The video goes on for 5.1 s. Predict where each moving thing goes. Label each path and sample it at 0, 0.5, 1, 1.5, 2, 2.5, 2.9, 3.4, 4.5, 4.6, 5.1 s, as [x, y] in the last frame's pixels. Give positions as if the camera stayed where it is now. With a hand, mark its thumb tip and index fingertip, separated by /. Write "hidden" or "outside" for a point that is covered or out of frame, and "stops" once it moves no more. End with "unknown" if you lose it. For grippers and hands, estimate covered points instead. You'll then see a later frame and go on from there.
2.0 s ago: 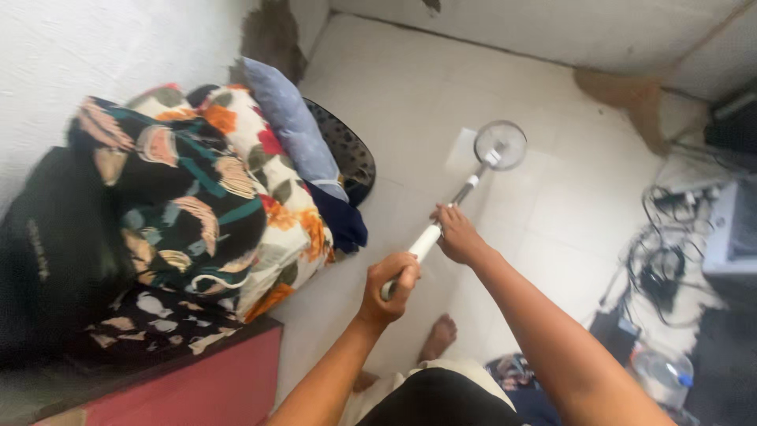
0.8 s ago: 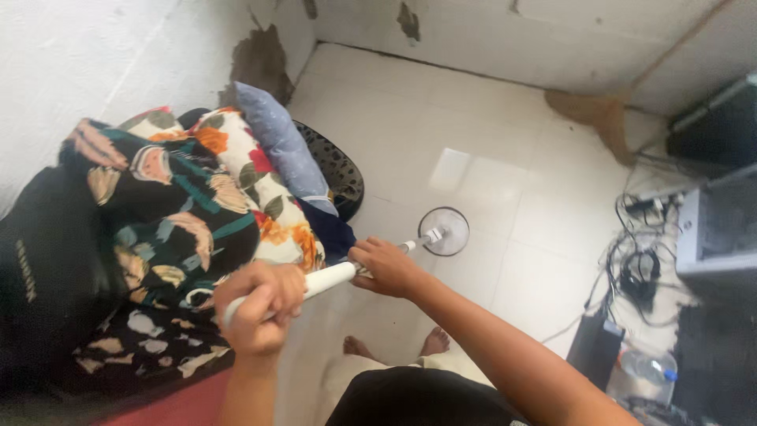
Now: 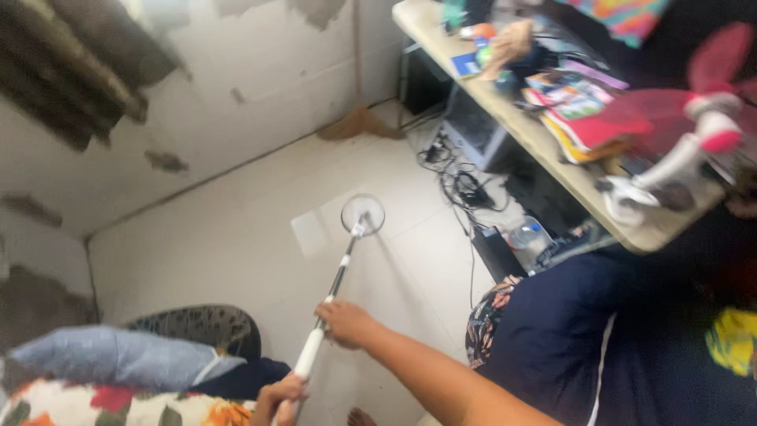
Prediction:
white spin mop with round head: [338, 277] [429, 345] [540, 392] [549, 348] [598, 360] [578, 381] [594, 424] outside [523, 299] [543, 326] outside
left hand: [281, 394]/[289, 390] [292, 379]/[303, 382] outside outside/[590, 424] outside outside outside outside [562, 378]/[568, 372] [605, 412]/[603, 403] outside
right hand: [325, 334]/[320, 311] [364, 366]/[368, 343] outside/[522, 385] [558, 397]/[551, 373] outside outside outside outside [570, 391]/[581, 375] [608, 420]/[618, 403] outside

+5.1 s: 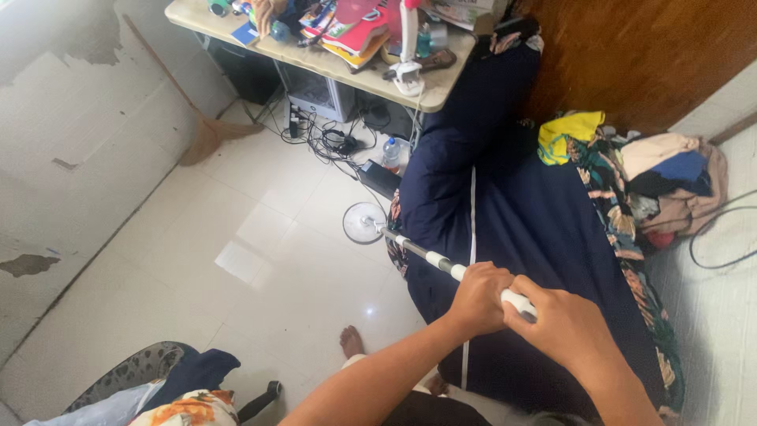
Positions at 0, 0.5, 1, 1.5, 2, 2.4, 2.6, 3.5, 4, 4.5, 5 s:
white spin mop with round head: [419, 251] [423, 243] [413, 228] [413, 238] [367, 228] [396, 263] [356, 250] [212, 296] [186, 241] [203, 184] [207, 180]
left hand: [522, 306]/[513, 298] [499, 295]/[495, 286] [480, 265]/[475, 257] [521, 253]/[505, 252] [439, 269]/[435, 260] [528, 278]/[511, 273] [456, 262]/[449, 257] [243, 317]/[236, 312] [234, 273]/[232, 278] [221, 210]/[219, 217] [150, 213]/[161, 221]
right hand: [509, 306]/[515, 294] [494, 295]/[501, 282] [467, 264]/[477, 251] [500, 256]/[508, 248] [432, 274]/[437, 256] [505, 279]/[519, 269] [443, 266]/[448, 250] [233, 376]/[184, 344] [209, 308]/[171, 276] [205, 238]/[173, 216] [202, 234]/[209, 246]

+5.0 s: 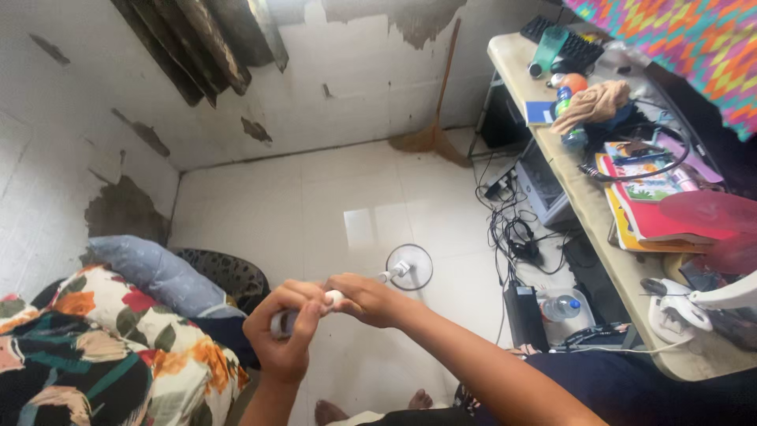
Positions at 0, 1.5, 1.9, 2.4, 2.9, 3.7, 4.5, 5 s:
white spin mop with round head: [381, 278] [405, 243] [342, 246] [317, 302] [296, 321] [278, 407] [405, 272] [433, 268]
left hand: [311, 302]/[311, 315] [353, 251]/[351, 277] [256, 230]/[263, 232] [201, 321]/[209, 336] [197, 347]/[219, 360] outside [372, 334]/[379, 344] [395, 319]/[395, 330]
right hand: [334, 308]/[332, 300] [372, 277]/[373, 259] [398, 267]/[389, 237] [478, 278]/[470, 261] [427, 312]/[421, 296] outside [391, 318]/[386, 300] [412, 312]/[408, 292]

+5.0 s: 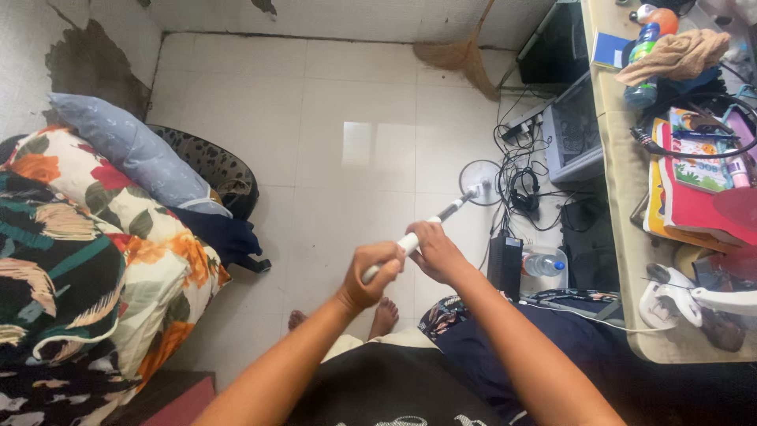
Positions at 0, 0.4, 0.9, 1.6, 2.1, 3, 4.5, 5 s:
white spin mop with round head: [445, 214] [453, 214] [454, 214] [416, 207] [453, 187] [328, 229] [308, 222] [337, 221]
left hand: [397, 261]/[393, 271] [417, 259]/[412, 265] [418, 249]/[415, 260] [381, 246]/[384, 255] [422, 246]/[422, 247] [247, 300]/[261, 315] [239, 253]/[250, 266] [291, 294]/[298, 298]
right hand: [407, 253]/[408, 231] [417, 251]/[420, 230] [414, 251]/[416, 228] [382, 244]/[383, 218] [430, 227]/[429, 204] [313, 271]/[308, 251] [302, 251]/[296, 231] [341, 250]/[333, 234]

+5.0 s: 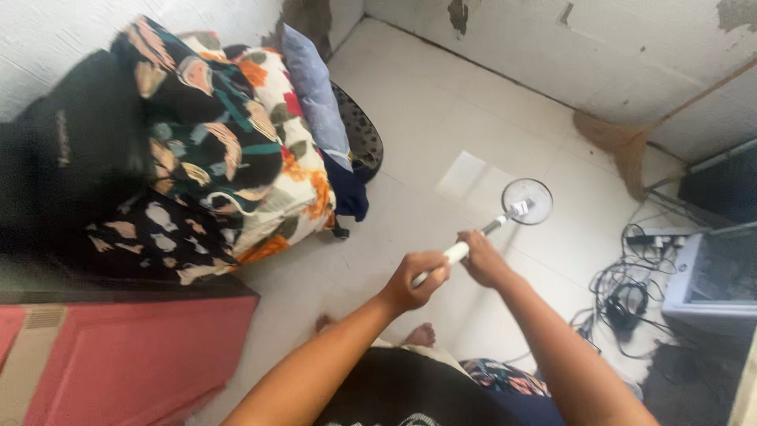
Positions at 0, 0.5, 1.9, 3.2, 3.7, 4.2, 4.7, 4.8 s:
white spin mop with round head: [486, 230] [352, 262] [435, 173] [379, 179] [432, 155] [330, 242] [303, 256] [321, 237]
left hand: [443, 269]/[442, 276] [246, 270]/[251, 290] [378, 205]/[383, 217] [319, 219]/[325, 234] [416, 187]/[413, 196] [260, 294]/[271, 301] [217, 342]/[229, 360] [250, 317]/[259, 334]
right hand: [458, 257]/[458, 239] [322, 279]/[326, 264] [421, 211]/[416, 194] [374, 223]/[367, 211] [438, 191]/[426, 174] [337, 274]/[330, 263] [316, 300]/[307, 286] [333, 282]/[323, 269]

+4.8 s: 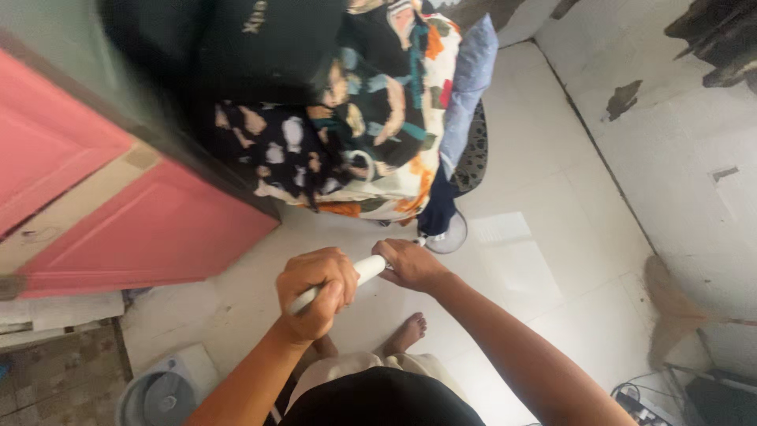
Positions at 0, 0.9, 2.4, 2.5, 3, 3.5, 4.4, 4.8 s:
white spin mop with round head: [418, 243] [504, 216] [562, 220] [592, 222] [619, 246] [504, 249] [486, 253] [607, 304]
left hand: [339, 284]/[332, 302] [472, 263]/[475, 267] [516, 213]/[511, 225] [556, 221]/[557, 233] [589, 259]/[591, 265] [433, 238]/[440, 244] [397, 219]/[392, 229] [559, 310]/[565, 316]
right hand: [377, 272]/[380, 256] [480, 249]/[476, 229] [500, 230]/[509, 216] [528, 230]/[540, 215] [561, 263]/[580, 244] [441, 252]/[450, 240] [417, 246]/[425, 232] [537, 305]/[548, 292]

